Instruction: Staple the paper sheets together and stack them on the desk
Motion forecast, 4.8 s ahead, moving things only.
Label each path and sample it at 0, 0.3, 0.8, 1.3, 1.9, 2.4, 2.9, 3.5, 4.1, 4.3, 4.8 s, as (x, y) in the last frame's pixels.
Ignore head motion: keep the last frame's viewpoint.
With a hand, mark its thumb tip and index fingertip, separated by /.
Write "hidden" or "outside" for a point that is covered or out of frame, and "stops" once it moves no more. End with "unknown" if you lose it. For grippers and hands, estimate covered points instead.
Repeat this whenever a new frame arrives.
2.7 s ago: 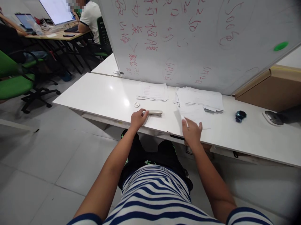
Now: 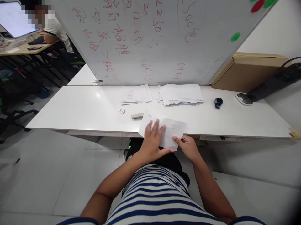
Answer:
set of white printed sheets: (162, 131) (163, 137) (160, 132) (163, 135) (162, 131) (154, 128) (163, 136) (163, 137) (164, 123) (165, 123) (166, 131)
left hand: (170, 146)/(162, 125) (170, 145)/(168, 129) (130, 117)/(122, 110) (168, 153)/(166, 128) (150, 128)/(147, 122) (130, 118)/(126, 116) (167, 151)/(166, 140) (148, 132)/(146, 128) (153, 124)/(152, 122) (153, 125)/(154, 122) (142, 114)/(142, 111)
right hand: (173, 137)/(171, 137) (173, 138)/(172, 142) (181, 140)/(176, 137) (174, 139)/(172, 140) (172, 141)/(172, 146) (179, 137)/(176, 137) (182, 135)/(173, 134) (177, 138)/(174, 135) (168, 129)/(167, 126) (170, 129)/(170, 126) (176, 134)/(176, 132)

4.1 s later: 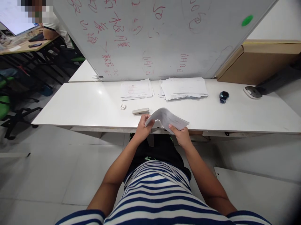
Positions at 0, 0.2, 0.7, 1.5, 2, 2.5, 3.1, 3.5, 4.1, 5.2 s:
set of white printed sheets: (166, 118) (166, 118) (168, 127) (167, 128) (165, 125) (165, 123) stops
left hand: (154, 119)/(153, 116) (153, 120)/(155, 117) (143, 109)/(143, 106) (142, 109)/(145, 108) (142, 110)/(145, 107) (142, 109)/(145, 107) (142, 109)/(145, 108) (149, 98)/(149, 99) (151, 101)/(150, 100) (151, 103)/(150, 100)
right hand: (169, 124)/(169, 121) (171, 123)/(171, 120) (178, 129)/(178, 127) (177, 129)/(176, 127) (174, 126)/(173, 123) (174, 126)/(175, 121) (177, 125)/(181, 117) stops

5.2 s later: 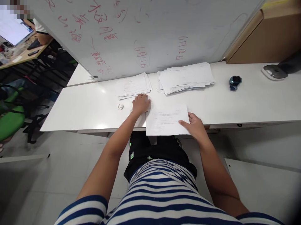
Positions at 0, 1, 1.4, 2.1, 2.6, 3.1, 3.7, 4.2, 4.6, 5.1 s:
set of white printed sheets: (167, 121) (174, 124) (173, 124) (173, 125) (171, 122) (141, 86) (130, 86) stops
left hand: (149, 100)/(148, 97) (140, 113)/(134, 102) (139, 114)/(137, 105) (138, 113)/(139, 109) stops
right hand: (179, 121)/(182, 114) (191, 123)/(191, 119) (194, 123)/(196, 117) (194, 124)/(195, 118) (188, 120)/(189, 115) (154, 83)/(156, 81) (141, 82)/(142, 80) (154, 85)/(157, 79) (169, 88)/(181, 80) (175, 87)/(175, 87)

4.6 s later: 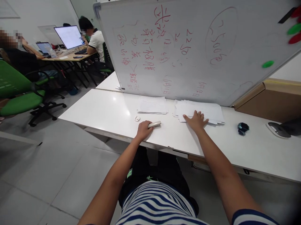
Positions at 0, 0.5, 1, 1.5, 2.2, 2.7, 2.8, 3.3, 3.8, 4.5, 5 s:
set of white printed sheets: (200, 111) (202, 112) (203, 113) (205, 112) (186, 150) (185, 153) (184, 153) (182, 152) (182, 153) (181, 153) (187, 139)
left hand: (152, 127)/(152, 125) (152, 127)/(152, 125) (152, 127)/(152, 125) (153, 127)/(152, 125) (156, 133)/(155, 125) (166, 152)/(168, 153) (169, 153)/(171, 152) (169, 154)/(170, 154) (168, 154)/(168, 154) (167, 156)/(167, 153) (166, 143)/(166, 140)
right hand: (184, 115)/(196, 111) (191, 116)/(189, 116) (192, 113)/(194, 115) (203, 110)/(199, 113) (175, 147)/(172, 143) (195, 158)/(191, 152) (204, 160)/(202, 154) (208, 161)/(206, 160) (204, 163)/(201, 162) (201, 164)/(199, 165) (197, 150)/(194, 147)

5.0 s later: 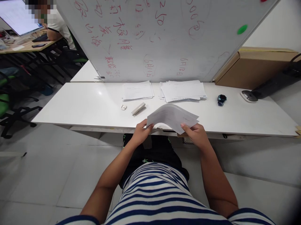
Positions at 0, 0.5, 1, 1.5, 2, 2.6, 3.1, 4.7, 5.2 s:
beige stapler: (139, 109) (139, 109) (139, 109) (139, 109) (139, 109) (139, 109) (139, 109) (145, 112) (145, 112)
set of white printed sheets: (172, 116) (158, 116) (161, 122) (163, 128) (162, 126) (170, 121) (164, 114) (164, 125) (164, 125)
left hand: (153, 125)/(153, 122) (144, 119)/(145, 116) (146, 120)/(144, 115) (153, 125)/(149, 116) (149, 123)/(146, 116) (151, 121)/(150, 119) (152, 116)/(152, 113) (150, 104)/(150, 105) (150, 105)/(150, 105)
right hand: (181, 125)/(180, 123) (170, 121)/(168, 118) (178, 129)/(186, 136) (171, 130)/(182, 137) (179, 127)/(177, 129) (177, 129)/(179, 123) (170, 119)/(170, 117) (173, 128)/(174, 126) (174, 129)/(173, 127)

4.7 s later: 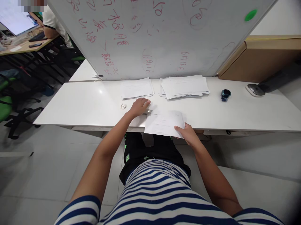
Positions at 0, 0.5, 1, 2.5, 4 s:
set of white printed sheets: (165, 123) (165, 123) (165, 124) (167, 124) (179, 117)
left hand: (150, 102)/(150, 103) (150, 103)/(150, 103) (151, 104)/(150, 103) (152, 105)/(152, 102) (140, 115)/(138, 108)
right hand: (175, 127)/(175, 124) (175, 127)/(175, 125) (175, 127)/(175, 125) (176, 127)/(176, 125) (188, 124)/(189, 123)

